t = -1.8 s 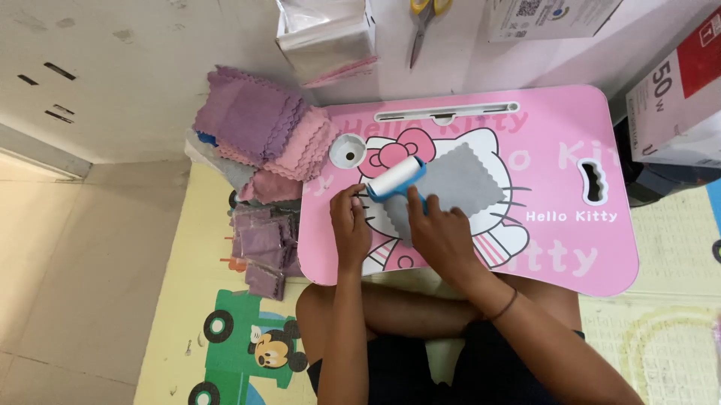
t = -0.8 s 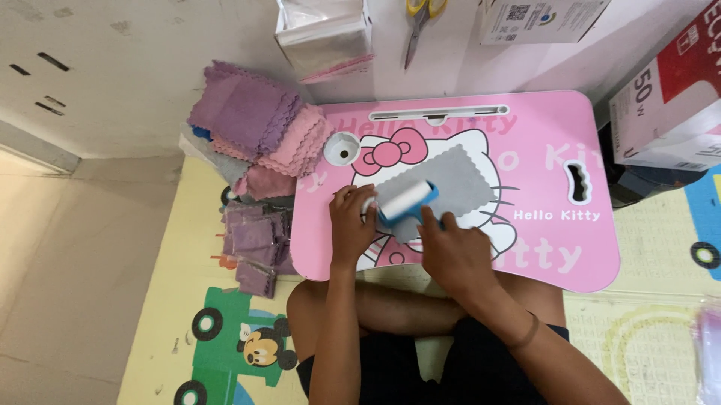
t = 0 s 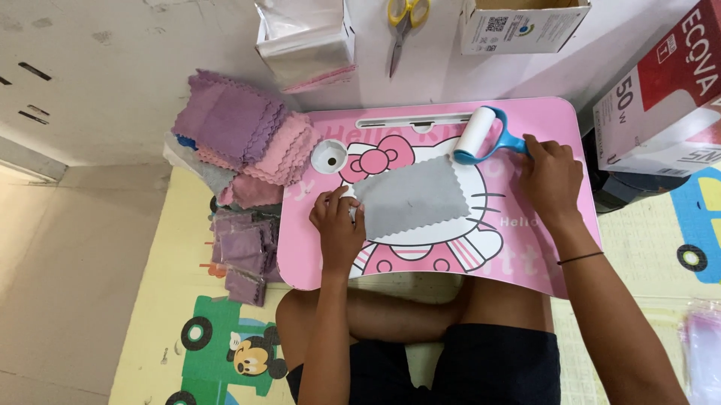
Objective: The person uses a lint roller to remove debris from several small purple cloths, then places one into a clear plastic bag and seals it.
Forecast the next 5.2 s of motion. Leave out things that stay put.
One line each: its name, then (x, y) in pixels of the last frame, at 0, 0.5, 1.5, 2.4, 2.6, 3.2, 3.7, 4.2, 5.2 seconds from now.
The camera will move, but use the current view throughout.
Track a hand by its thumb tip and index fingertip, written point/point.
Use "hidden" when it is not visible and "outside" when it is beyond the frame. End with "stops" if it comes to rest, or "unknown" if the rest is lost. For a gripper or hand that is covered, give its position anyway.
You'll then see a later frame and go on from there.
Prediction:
blue lint roller with white roll: (487, 137) (501, 137) stops
purple and grey scalloped cloth: (410, 197) (402, 201) (418, 197) (407, 198) (409, 197) (412, 210) (412, 214) (413, 205) (414, 202)
left hand: (361, 206)/(360, 206) (346, 200)/(350, 201) (389, 198)/(371, 162) (385, 196)/(364, 159) (384, 198)/(366, 159) (373, 201)/(366, 164) (370, 195)/(363, 166) (381, 192)/(380, 172) (385, 196)/(384, 174)
right hand: (522, 159)/(525, 138) (432, 194)/(423, 184) (429, 188)/(443, 159) (433, 192)/(426, 177) (432, 190)/(427, 184) (439, 193)/(439, 198) (438, 200)/(440, 207) (444, 199)/(430, 180) (437, 188)/(431, 173)

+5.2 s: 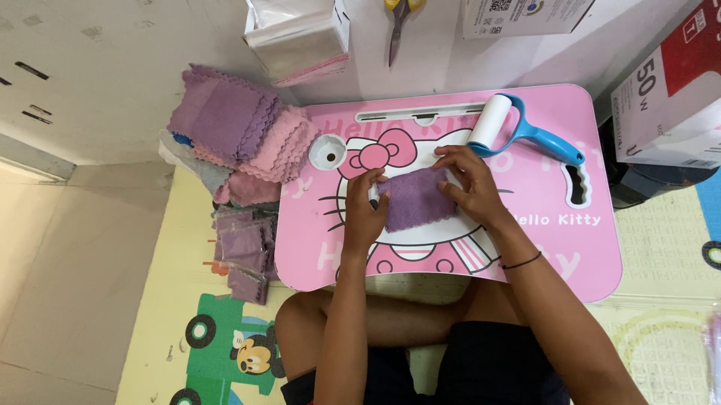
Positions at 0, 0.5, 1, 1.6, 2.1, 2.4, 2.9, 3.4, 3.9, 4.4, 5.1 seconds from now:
blue lint roller with white roll: (509, 127) (504, 128) (425, 178) (454, 180) (410, 190) (461, 181) (438, 194) (428, 202) (473, 190) (387, 205) (443, 216)
purple and grey scalloped cloth: (417, 199) (417, 199) (416, 202) (417, 199) (422, 200) (417, 198) (409, 200) (414, 201) (390, 220) (391, 221) (395, 207)
left hand: (387, 193)/(385, 171) (373, 185)/(366, 168) (389, 206)/(384, 183) (387, 210)/(383, 186) (383, 205)/(380, 177) (391, 207)/(387, 183) (375, 199)/(374, 171) (389, 207)/(380, 181) (373, 188)/(363, 163) (349, 185)/(354, 169) (377, 205)/(389, 189)
right hand: (440, 184)/(434, 168) (531, 158)/(532, 123) (457, 172)/(440, 158) (492, 175)/(477, 172) (448, 185)/(427, 180) (510, 185)/(477, 168) (475, 189)/(450, 178) (464, 205)/(449, 193) (512, 191)/(494, 175) (415, 206)/(401, 196) (477, 219)/(462, 206)

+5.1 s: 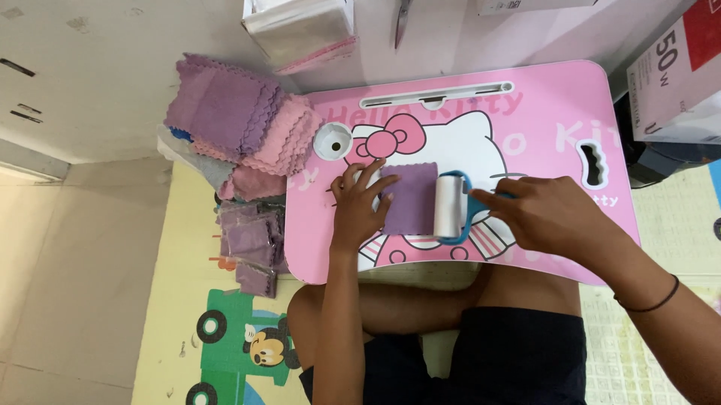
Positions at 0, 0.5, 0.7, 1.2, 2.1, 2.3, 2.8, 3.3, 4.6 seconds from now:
blue lint roller with white roll: (458, 206) (396, 211) (406, 196) (526, 105) (533, 104) stops
purple and grey scalloped cloth: (409, 199) (418, 196) (418, 196) (420, 197) (456, 170) (466, 155) (460, 158) (459, 169) (454, 167)
left hand: (388, 197)/(400, 180) (356, 181)/(372, 167) (360, 182)/(374, 173) (394, 185)/(377, 185) (430, 160)/(417, 152) (436, 160)/(425, 148) (433, 158)/(411, 116) (421, 168)/(424, 168) (422, 167)/(416, 177)
right hand: (496, 210)/(479, 196) (432, 213)/(412, 201) (443, 205)/(435, 192) (552, 134)/(558, 109) (466, 168)/(460, 158) (479, 148)/(475, 142) (476, 159)/(466, 149) (484, 157)/(468, 157) (470, 153)/(462, 156)

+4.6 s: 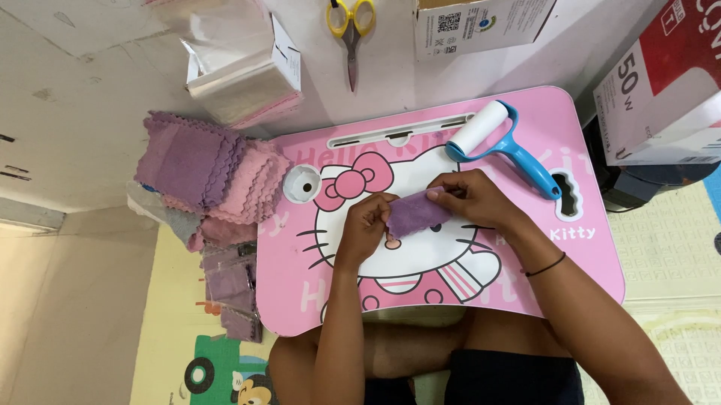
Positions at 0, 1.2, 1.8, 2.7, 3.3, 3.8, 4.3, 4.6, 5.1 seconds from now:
blue lint roller with white roll: (495, 137) (495, 137) (479, 143) (426, 214) (428, 215) (406, 200) (454, 216) (443, 192) (406, 203)
purple and grey scalloped cloth: (417, 213) (411, 213) (402, 243) (389, 242) (382, 247) (395, 250) (395, 250) (400, 221) (417, 209)
left hand: (389, 210)/(382, 222) (384, 200)/(390, 190) (382, 222)/(391, 203) (384, 226)/(391, 203) (367, 221)/(374, 195) (359, 242)/(368, 249) (391, 228)/(388, 206) (404, 239)/(389, 202) (375, 217)/(370, 215)
right hand: (434, 195)/(427, 198) (439, 195)/(432, 181) (510, 173)/(503, 150) (462, 226)/(437, 214) (465, 226)/(441, 215) (449, 214)/(424, 195) (490, 228)/(477, 221) (477, 187)/(464, 188) (438, 202)/(424, 199)

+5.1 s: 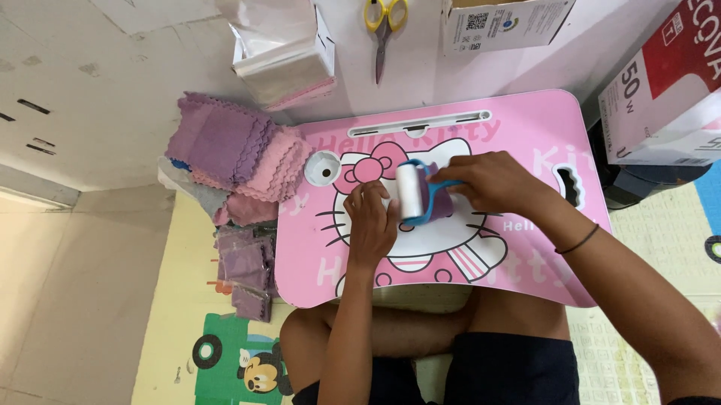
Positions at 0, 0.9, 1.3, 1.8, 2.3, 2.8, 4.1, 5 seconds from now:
blue lint roller with white roll: (420, 190) (430, 189) (440, 191) (455, 149) (424, 204) (482, 186) (458, 189) (500, 52)
left hand: (395, 198)/(389, 197) (401, 216)/(406, 181) (393, 203)/(400, 191) (426, 231)/(431, 215) (398, 216)/(399, 205) (412, 217)/(410, 196) (392, 210)/(404, 184) (402, 204)/(393, 179)
right hand: (452, 187)/(440, 185) (466, 194)/(449, 189) (475, 195)/(460, 190) (489, 163)/(480, 150) (459, 200)/(445, 196) (548, 188)/(507, 175) (499, 188)/(482, 187) (559, 94)/(538, 80)

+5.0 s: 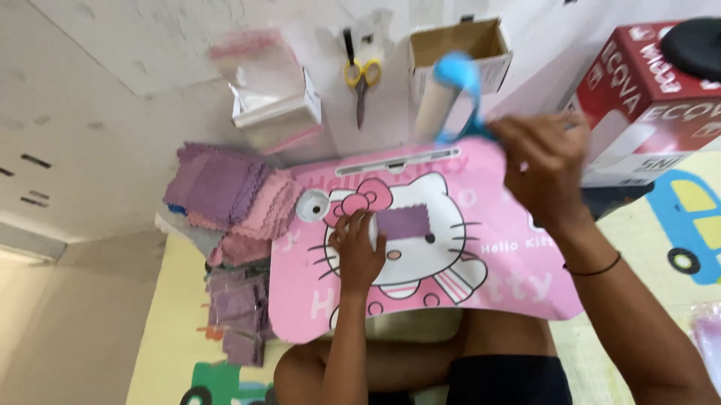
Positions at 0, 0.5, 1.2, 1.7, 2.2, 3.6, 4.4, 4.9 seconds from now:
blue lint roller with white roll: (453, 101) (456, 38) (458, 52) stops
purple and grey scalloped cloth: (402, 222) (400, 229) (394, 233) (395, 228) (396, 227) (399, 221) (404, 215) (417, 189)
small clear plastic bag: hidden hidden hidden hidden hidden (316, 158) (367, 205) (384, 242)
left hand: (384, 236)/(374, 213) (379, 230)/(372, 229) (373, 229)/(369, 229) (365, 225)/(360, 217) (339, 204)/(337, 200) (304, 143)/(313, 147) (333, 213)/(370, 209) (379, 228)/(378, 228)
right hand: (503, 133)/(483, 123) (518, 31)/(496, 34) (403, 222)/(395, 187) (401, 221)/(391, 217) (404, 220)/(393, 218) (409, 206)/(395, 210) (406, 203)/(401, 209) (424, 193)/(425, 178)

